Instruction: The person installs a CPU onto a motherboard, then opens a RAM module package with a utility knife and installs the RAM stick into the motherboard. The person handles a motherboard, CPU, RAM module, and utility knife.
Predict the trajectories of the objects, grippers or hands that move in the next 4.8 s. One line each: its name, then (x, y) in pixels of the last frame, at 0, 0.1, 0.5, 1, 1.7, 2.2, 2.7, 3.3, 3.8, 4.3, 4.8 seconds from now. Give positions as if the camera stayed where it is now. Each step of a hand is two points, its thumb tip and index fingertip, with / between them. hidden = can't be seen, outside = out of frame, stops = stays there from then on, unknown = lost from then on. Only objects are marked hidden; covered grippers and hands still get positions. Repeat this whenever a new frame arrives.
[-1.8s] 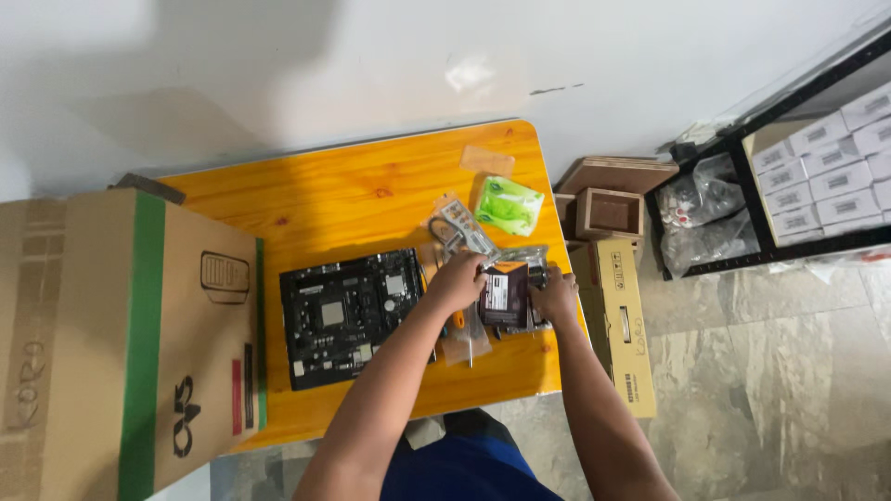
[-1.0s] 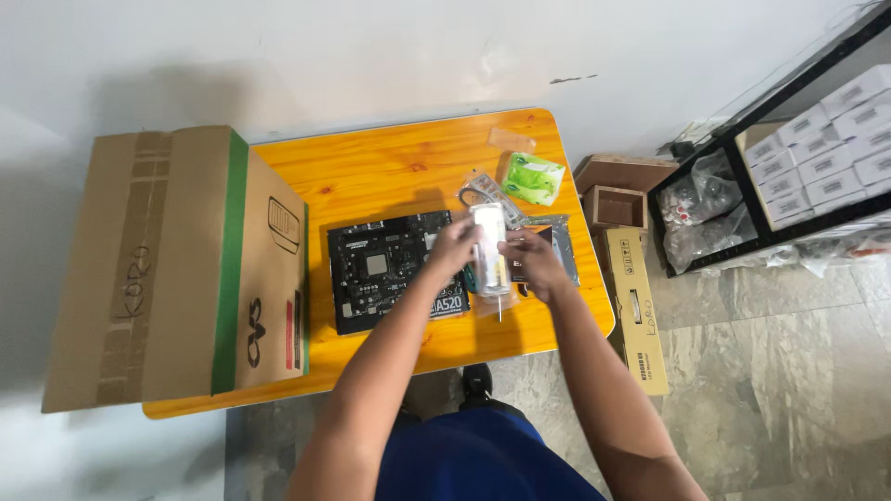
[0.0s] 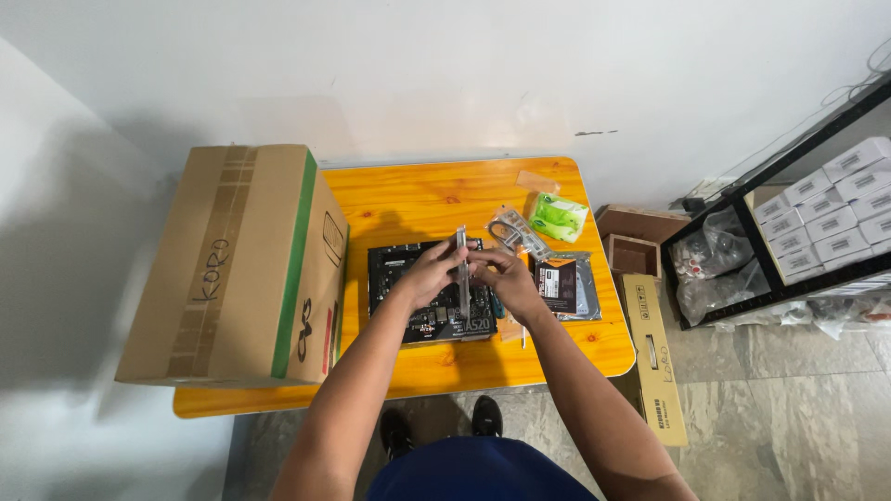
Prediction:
RAM stick in clear plastic package: (462, 271) (460, 272) (455, 260) (457, 259) (456, 252) (447, 251) (441, 246) (444, 240) (444, 241) (443, 242) (452, 239)
left hand: (464, 248)/(475, 243) (458, 245)/(475, 242) (436, 231)/(470, 237) (449, 241)/(445, 235) (468, 260)/(465, 253) (452, 248)/(457, 253) (448, 246)/(449, 242) (455, 241)/(449, 237) (458, 241)/(452, 235) (456, 242)/(450, 235) (463, 237)/(457, 234)
right hand: (471, 268)/(466, 257) (468, 270)/(464, 253) (460, 275)/(466, 255) (472, 261)/(462, 256) (471, 264)/(463, 256) (460, 298)/(455, 267) (462, 286)/(454, 272) (468, 275)/(461, 272) (470, 277)/(462, 272) (468, 276)/(460, 272) (484, 265)/(470, 258)

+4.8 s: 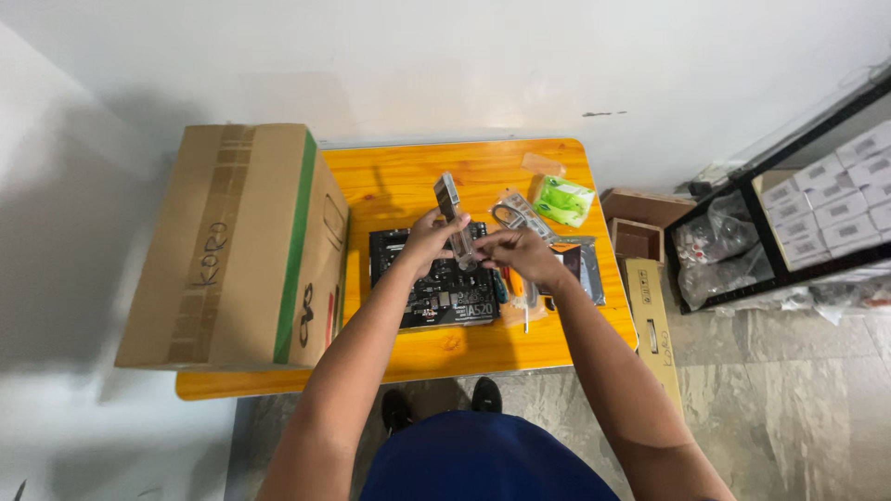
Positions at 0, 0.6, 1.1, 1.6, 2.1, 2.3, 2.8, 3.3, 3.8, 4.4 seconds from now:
dark SSD package with white label: (569, 267) (556, 270) (586, 274) stops
left hand: (466, 220)/(460, 217) (463, 232)/(456, 233) (458, 237)/(450, 240) (460, 228)/(455, 225) (447, 218)/(451, 219) (448, 219)/(451, 210) (464, 236)/(460, 223) (457, 230)/(459, 217) (454, 230)/(439, 202) (450, 221)/(442, 209)
right hand: (487, 249)/(473, 242) (541, 279)/(577, 281) (597, 268)/(597, 269) (468, 264)/(465, 258) (462, 255)/(457, 248) (460, 249)/(454, 242) (473, 218)/(468, 221) (457, 222)/(461, 208) (469, 217)/(461, 215) (467, 216)/(459, 214)

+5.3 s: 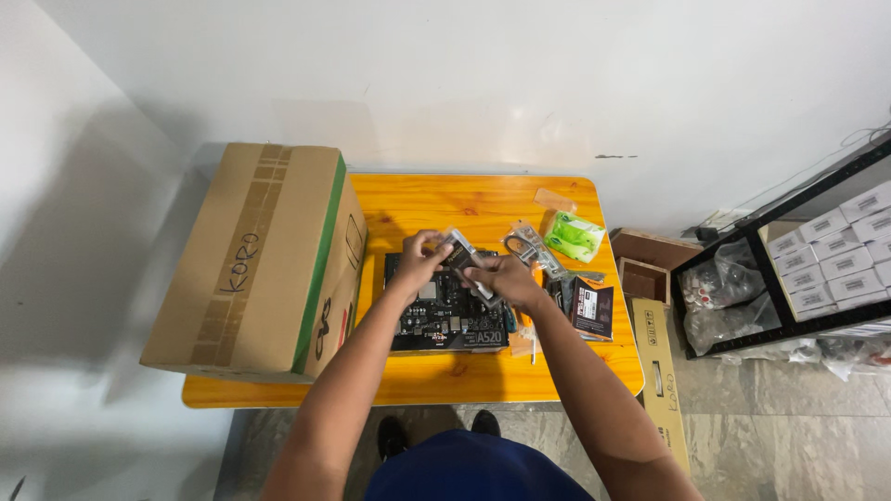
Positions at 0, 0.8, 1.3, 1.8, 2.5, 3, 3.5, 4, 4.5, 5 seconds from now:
RAM stick in clear plastic package: (471, 267) (461, 239) (457, 234) (467, 225) (464, 242) (471, 247) (472, 247) (477, 249) (468, 248) (469, 253)
left hand: (451, 244)/(443, 235) (429, 236)/(420, 231) (426, 230)/(417, 222) (467, 260)/(463, 244) (445, 248)/(432, 230) (449, 257)/(444, 254) (444, 261)/(438, 249) (446, 264)/(438, 248) (441, 257)/(435, 240) (464, 280)/(457, 247)
right hand: (469, 274)/(468, 279) (496, 246)/(500, 226) (490, 244)/(492, 245) (459, 272)/(458, 282) (504, 239)/(504, 245) (508, 235)/(509, 240) (509, 235)/(507, 241) (508, 240)/(503, 245) (506, 243)/(501, 238) (498, 235)/(490, 235)

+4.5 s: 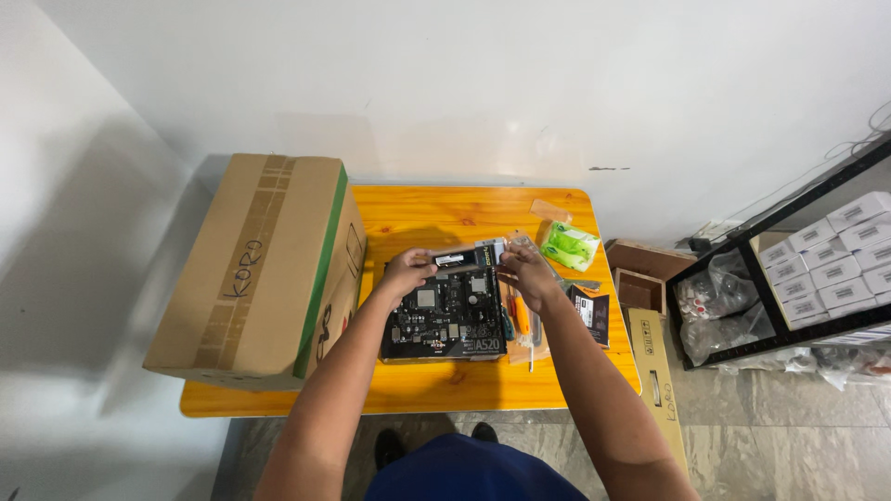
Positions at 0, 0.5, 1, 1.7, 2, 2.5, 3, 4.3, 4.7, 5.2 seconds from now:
RAM stick in clear plastic package: (466, 257) (467, 263) (463, 268) (464, 257) (469, 254) (472, 258) (485, 262) (490, 268) (551, 298) (557, 305)
left hand: (440, 267)/(433, 251) (462, 290)/(455, 257) (467, 294)/(458, 268) (459, 261)/(458, 255) (464, 262)/(464, 256) (464, 262)/(460, 257) (479, 274)/(474, 265) (480, 271)/(474, 268) (471, 273)/(467, 267) (524, 289)/(522, 284)
right hand: (504, 253)/(498, 248) (495, 245)/(487, 245) (483, 252)/(476, 255) (470, 283)/(468, 272) (477, 280)/(472, 273) (476, 283)/(478, 281) (489, 288)/(490, 280) (476, 301)/(501, 278) (526, 321)/(561, 310) (557, 323)/(570, 316)

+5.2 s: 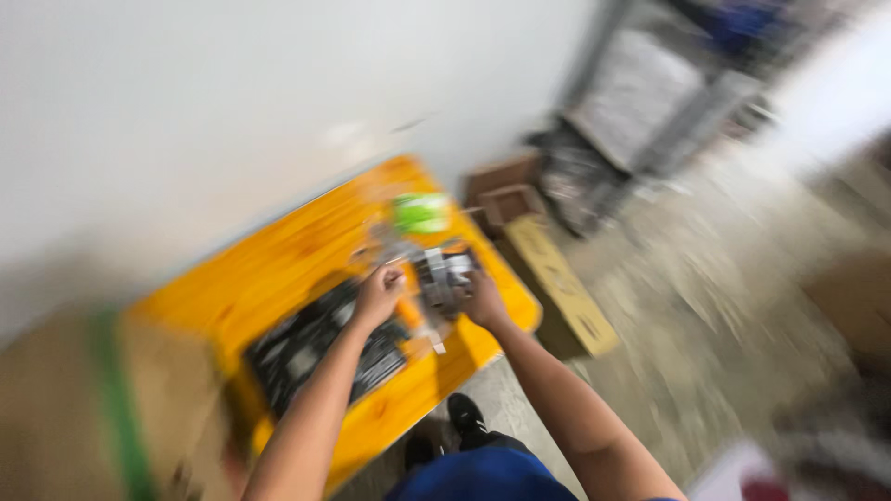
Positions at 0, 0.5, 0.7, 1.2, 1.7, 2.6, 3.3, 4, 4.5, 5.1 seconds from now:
orange utility knife: hidden outside outside outside outside outside outside outside (824, 441) (579, 428)
small white tube: hidden hidden hidden hidden hidden hidden outside outside (762, 431) hidden
left hand: (406, 274)/(402, 270) (649, 266)/(663, 246) (747, 295)/(769, 272) outside outside outside outside outside (767, 474)/(724, 444) (538, 423)/(515, 413)
right hand: (451, 286)/(460, 272) (667, 255)/(685, 253) (775, 283)/(789, 284) outside outside outside outside outside (788, 425)/(741, 447) (558, 435)/(523, 434)

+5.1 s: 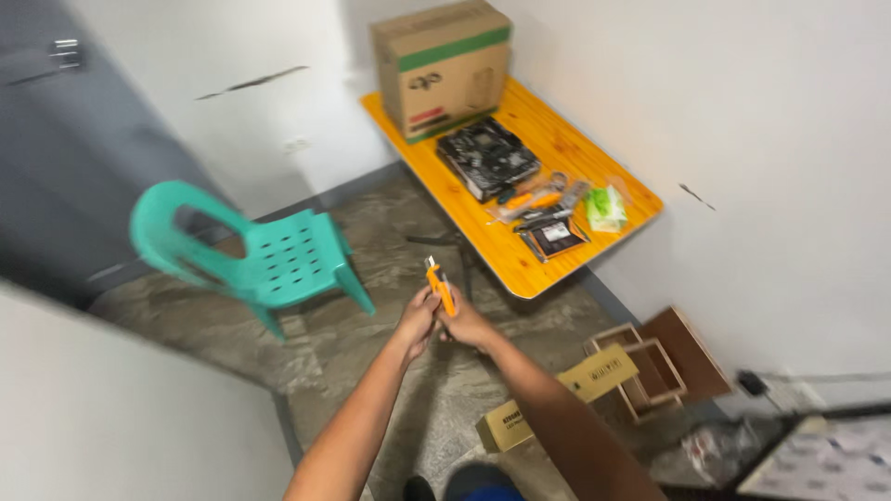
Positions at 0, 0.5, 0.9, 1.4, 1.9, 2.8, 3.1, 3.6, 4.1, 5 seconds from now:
RAM stick in clear plastic package: (543, 220) (543, 220) (547, 234) (551, 250) (550, 232) (553, 125) (551, 111) (548, 111) (547, 109) (552, 100)
orange utility knife: (440, 288) (518, 237) (553, 224) (570, 252) (568, 251) (563, 125) (554, 100) (556, 96) (551, 101) (556, 87)
left hand: (440, 293)/(448, 284) (484, 251)/(486, 253) (509, 232)/(509, 234) (538, 277)/(548, 263) (550, 263)/(552, 250) (560, 151)/(565, 142) (562, 127)/(562, 125) (562, 124)/(559, 124) (563, 118)/(561, 123) (567, 108)/(564, 118)
right hand: (431, 306)/(433, 287) (502, 255)/(529, 245) (540, 238)/(554, 244) (553, 273)/(567, 280) (551, 269)/(566, 281) (564, 161)/(578, 155) (542, 154)/(568, 135) (559, 140)/(561, 137) (566, 137)/(559, 139) (551, 134)/(588, 119)

